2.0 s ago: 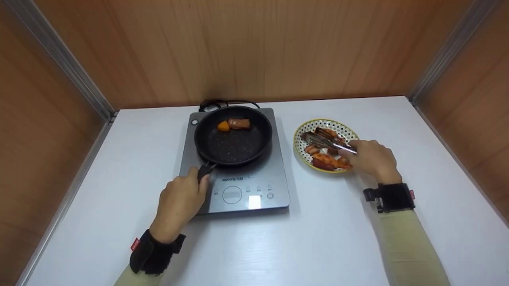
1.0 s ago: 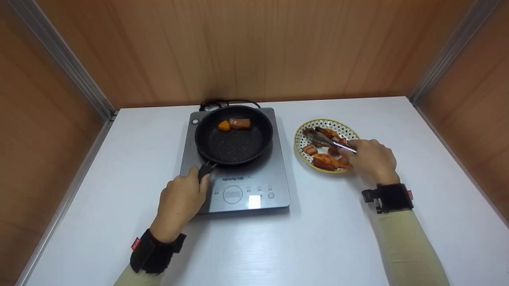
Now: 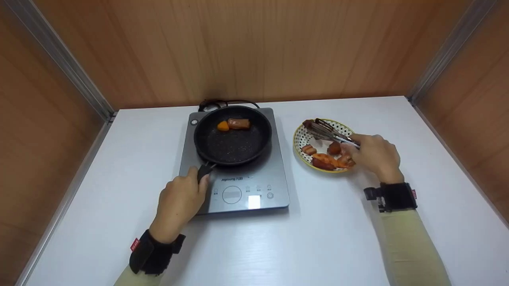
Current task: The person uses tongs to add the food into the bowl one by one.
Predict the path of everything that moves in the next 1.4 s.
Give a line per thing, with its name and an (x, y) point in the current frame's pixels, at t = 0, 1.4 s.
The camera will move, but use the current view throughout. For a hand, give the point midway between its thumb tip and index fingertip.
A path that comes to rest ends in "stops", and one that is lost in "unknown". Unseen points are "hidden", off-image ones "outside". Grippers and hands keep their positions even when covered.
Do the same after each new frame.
metal tongs: (334, 134) (314, 130)
dark brown rib piece: (313, 126) (287, 120)
right hand: (341, 142) (324, 137)

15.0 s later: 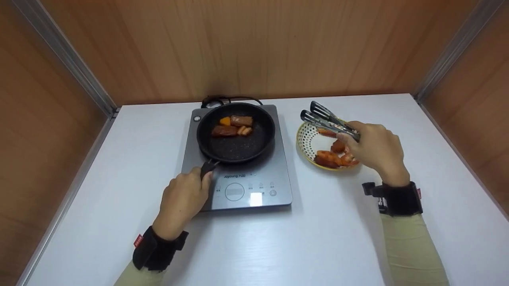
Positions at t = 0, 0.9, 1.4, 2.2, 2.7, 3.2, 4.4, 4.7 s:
metal tongs: (331, 122) (351, 132) (349, 135) (339, 139) (337, 140) (336, 140) (338, 135) (339, 134)
orange chicken wing piece: (328, 133) (328, 133) (328, 133) (319, 136) (318, 136) (319, 136) (318, 130) (318, 128)
right hand: (339, 132) (355, 141) (354, 142) (343, 146) (343, 147) (341, 147) (343, 144) (343, 143)

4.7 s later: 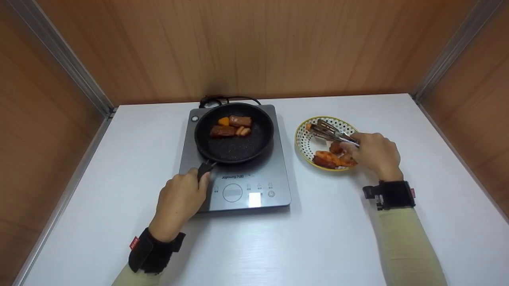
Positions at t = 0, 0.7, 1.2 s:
metal tongs: (337, 134) (330, 126) (293, 128)
orange chicken wing piece: (317, 129) (307, 119) (268, 119)
right hand: (342, 143) (336, 136) (302, 139)

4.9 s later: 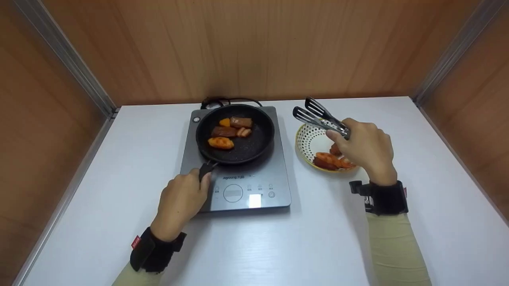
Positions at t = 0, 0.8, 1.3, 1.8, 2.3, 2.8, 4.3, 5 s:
metal tongs: (324, 119) (347, 133) (356, 139) (355, 144) (350, 147) (351, 149) (339, 143) (339, 142)
reddish-brown drumstick piece: (336, 149) (336, 149) (336, 149) (336, 149) (336, 149) (338, 147) (321, 139) (321, 139)
right hand: (329, 132) (352, 144) (363, 149) (364, 156) (357, 161) (360, 159) (346, 151) (346, 150)

